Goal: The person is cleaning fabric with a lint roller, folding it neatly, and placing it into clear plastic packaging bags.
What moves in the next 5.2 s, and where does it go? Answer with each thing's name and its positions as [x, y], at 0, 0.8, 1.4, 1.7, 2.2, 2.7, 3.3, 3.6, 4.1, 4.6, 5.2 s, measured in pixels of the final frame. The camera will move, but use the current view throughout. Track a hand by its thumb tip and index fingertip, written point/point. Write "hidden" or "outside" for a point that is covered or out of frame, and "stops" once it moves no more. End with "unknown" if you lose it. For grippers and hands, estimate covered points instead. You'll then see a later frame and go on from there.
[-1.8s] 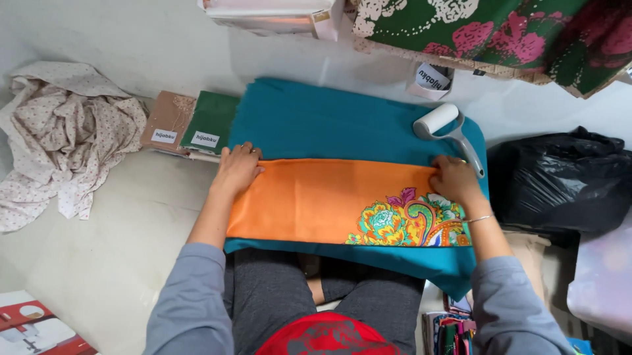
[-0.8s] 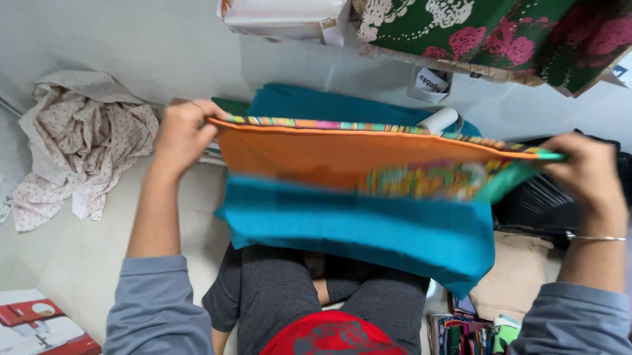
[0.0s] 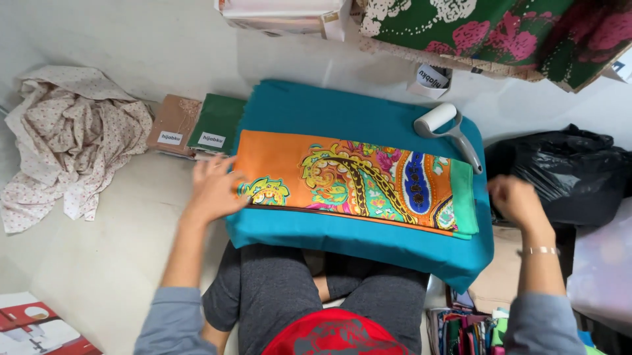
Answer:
lint roller with gray handle: [448, 132] [413, 137] [391, 218] [403, 157] [422, 210] [444, 225] [458, 193] [448, 222] [274, 155] [272, 169] [258, 156]
left hand: [246, 199]/[248, 182] [297, 176]/[287, 151] [290, 176]/[282, 151] [287, 177]/[279, 153] [283, 176]/[275, 152] [282, 176]/[274, 153] [282, 175]/[274, 153] [276, 176]/[270, 154] [260, 163]/[251, 139] [265, 168]/[251, 138] [250, 173]/[227, 140]
right hand: [499, 192]/[487, 190] [424, 155]/[420, 140] [401, 250]/[394, 219] [405, 173]/[405, 155] [420, 231]/[421, 212] [437, 246]/[444, 228] [447, 211]/[451, 196] [450, 245]/[454, 226] [286, 176]/[279, 151] [285, 187]/[286, 163] [268, 172]/[270, 151]

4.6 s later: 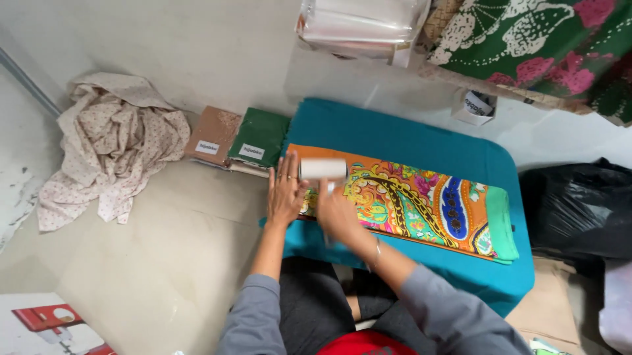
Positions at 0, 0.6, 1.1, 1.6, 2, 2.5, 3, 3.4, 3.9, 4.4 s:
lint roller with gray handle: [324, 182] [311, 170] [351, 185] [360, 203] [362, 207] [367, 197] [380, 176] [401, 233] [426, 226] [470, 203]
left hand: [310, 182]/[295, 153] [298, 185]/[277, 153] [311, 187]/[315, 166] [318, 190]/[312, 166] [315, 185]/[311, 167] [297, 159]/[276, 145] [340, 183]/[335, 164] [345, 192]/[335, 166] stops
right hand: [324, 202]/[325, 179] [310, 186]/[311, 166] [350, 201]/[352, 182] [354, 226]/[358, 206] [360, 232]/[360, 205] [363, 219]/[368, 193] [379, 194]/[381, 177] [395, 259]/[400, 232] [418, 249]/[423, 225] [459, 217]/[466, 200]

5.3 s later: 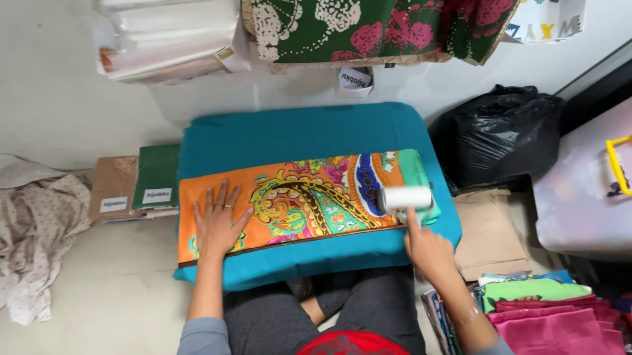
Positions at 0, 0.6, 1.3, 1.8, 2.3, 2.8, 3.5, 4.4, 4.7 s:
orange paisley scarf: [310, 201] [310, 201] [304, 202] [307, 201] [308, 193] [320, 220] [312, 218] [269, 221] [267, 220]
lint roller with gray handle: [410, 211] [398, 122] [398, 130] stops
left hand: [252, 209]/[239, 187] [252, 209]/[238, 187] [235, 257]/[252, 233] [194, 256]/[202, 239] [162, 224]/[167, 207] [194, 184]/[179, 175] [347, 222]/[333, 189] [224, 212]/[213, 195] [205, 218]/[195, 198]
right hand: [409, 236]/[409, 209] [403, 138]/[398, 119] [402, 229]/[397, 216] [414, 221]/[408, 214] [447, 178]/[439, 169] [434, 177]/[435, 179] [413, 198]/[415, 193] [331, 208]/[327, 190] [334, 199]/[332, 182]

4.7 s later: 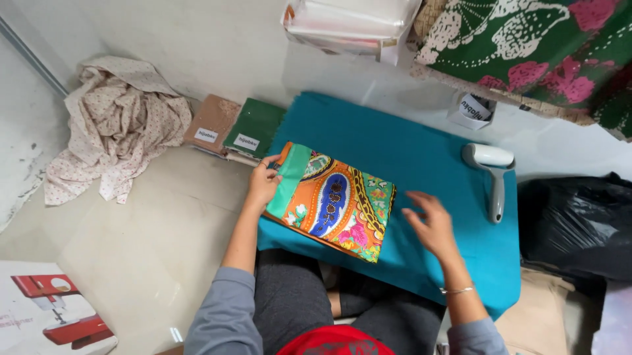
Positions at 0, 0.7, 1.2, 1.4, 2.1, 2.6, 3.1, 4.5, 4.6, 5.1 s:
lint roller with gray handle: [493, 173] [496, 172] [398, 195] [356, 197] [356, 200] [356, 216] [345, 218] [411, 219] [433, 206] [462, 196]
left hand: [279, 178]/[279, 158] [273, 178]/[280, 155] [296, 193]/[306, 173] [301, 197]/[293, 175] [298, 200]/[285, 175] [296, 198]/[282, 171] [298, 201]/[286, 173] [326, 203]/[307, 177] [353, 244]/[353, 206] [368, 258]/[375, 234]
right hand: [404, 210]/[407, 195] [502, 200]/[513, 193] [430, 228]/[434, 208] [384, 224]/[374, 194] [385, 230]/[374, 202] [390, 243]/[374, 213] [378, 246]/[365, 217] [443, 256]/[438, 225] [459, 247]/[461, 217] [465, 230]/[489, 207]

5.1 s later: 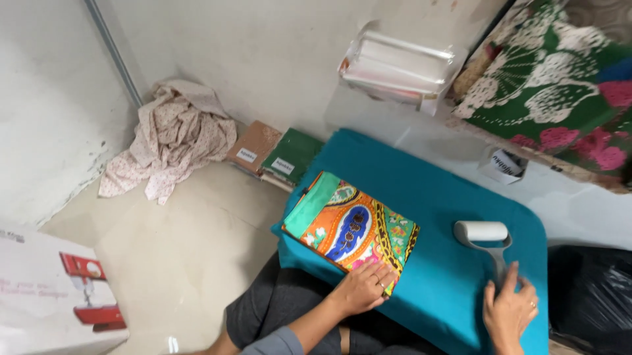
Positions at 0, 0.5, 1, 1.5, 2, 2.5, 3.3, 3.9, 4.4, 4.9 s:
orange paisley scarf: [351, 231] [344, 227] [356, 252] [345, 245] [353, 246] [396, 221] [388, 239] stops
left hand: [387, 297]/[397, 272] [375, 279]/[391, 265] [337, 255]/[348, 263] [331, 261]/[306, 242] [336, 241]/[320, 211] [361, 212]/[360, 210] [356, 256]/[357, 258] [357, 246]/[367, 246] [360, 254]/[356, 255] [366, 263]/[358, 259]
right hand: [489, 284]/[517, 264] [402, 241]/[392, 236] [403, 246]/[401, 247] [368, 214]/[371, 219] [358, 220]/[361, 211] [421, 231]/[417, 211] [422, 268]/[419, 263] [418, 261]/[413, 256] [416, 258]/[423, 258] [423, 258]/[432, 247]

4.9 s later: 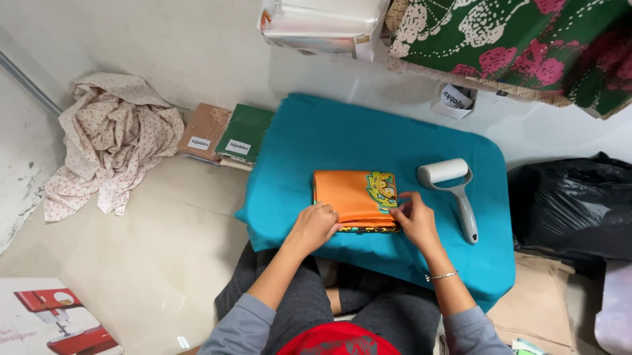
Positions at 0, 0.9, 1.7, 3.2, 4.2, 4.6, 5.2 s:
clear plastic bag: hidden hidden hidden outside outside [341, 170] [318, 196]
left hand: [339, 227]/[331, 225] [314, 189]/[320, 168] [312, 172]/[318, 168] outside outside [267, 145]/[266, 148] [263, 181]/[263, 181]
right hand: [393, 211]/[400, 198] [339, 221]/[332, 202] [335, 233]/[330, 212] [335, 230]/[328, 208] [335, 234]/[328, 211] [400, 192]/[369, 174] [366, 199]/[366, 195]

